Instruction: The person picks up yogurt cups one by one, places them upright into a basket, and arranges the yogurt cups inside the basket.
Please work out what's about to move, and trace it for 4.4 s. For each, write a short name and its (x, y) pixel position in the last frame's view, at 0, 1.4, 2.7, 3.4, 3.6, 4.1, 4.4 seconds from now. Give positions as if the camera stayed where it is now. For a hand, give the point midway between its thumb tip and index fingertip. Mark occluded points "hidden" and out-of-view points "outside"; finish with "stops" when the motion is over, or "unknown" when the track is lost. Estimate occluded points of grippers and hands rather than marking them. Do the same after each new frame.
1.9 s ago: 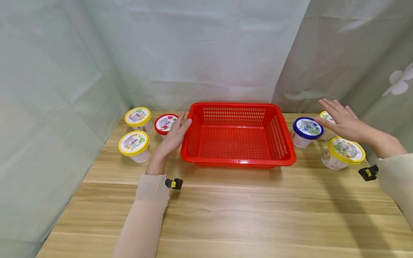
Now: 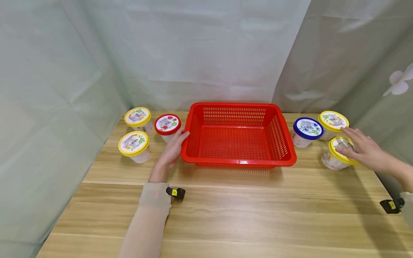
yogurt cup with yellow lid: (340, 154) (342, 154) (347, 149) (347, 137) (344, 132) (343, 127) (339, 125)
right hand: (334, 137) (337, 150) (342, 144) (342, 132) (339, 128) (337, 124) (333, 120)

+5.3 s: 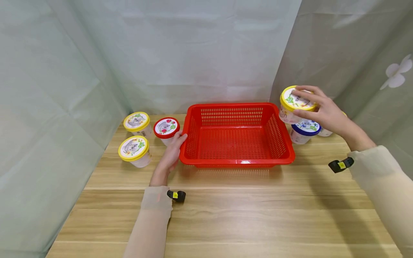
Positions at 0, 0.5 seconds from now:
yogurt cup with yellow lid: (296, 104) (276, 100)
right hand: (287, 102) (267, 98)

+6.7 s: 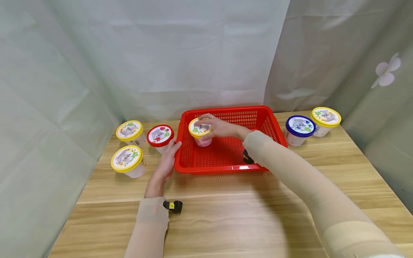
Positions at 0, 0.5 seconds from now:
right hand: (191, 132) (199, 123)

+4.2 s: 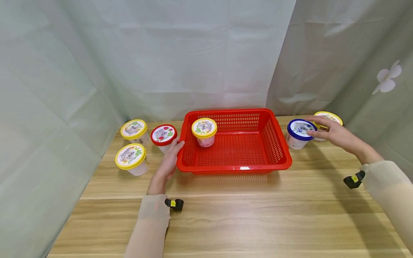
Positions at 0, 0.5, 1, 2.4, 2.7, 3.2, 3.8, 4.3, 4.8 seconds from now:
yogurt cup with blue lid: (300, 134) (300, 134) (300, 134) (300, 133) (300, 130) (300, 121) (298, 113) (297, 106) (291, 101)
right hand: (301, 126) (299, 128) (297, 130) (292, 130) (293, 128) (294, 119) unknown

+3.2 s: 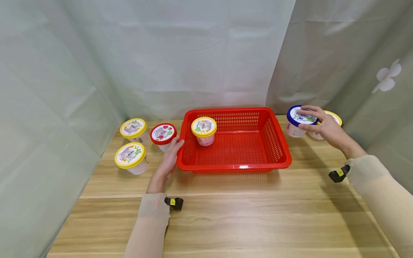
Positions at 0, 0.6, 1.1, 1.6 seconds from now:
yogurt cup with blue lid: (300, 120) (298, 112) (297, 105) (291, 100)

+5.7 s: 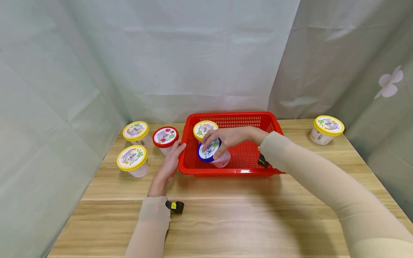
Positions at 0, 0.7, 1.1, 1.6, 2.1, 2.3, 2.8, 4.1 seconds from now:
yogurt cup with blue lid: (214, 153) (211, 154) (212, 154) (213, 153) (211, 154) (209, 155) (204, 154) (205, 155)
right hand: (200, 156) (199, 158) (201, 159) (205, 156) (205, 157) (202, 158) (198, 159) (247, 118)

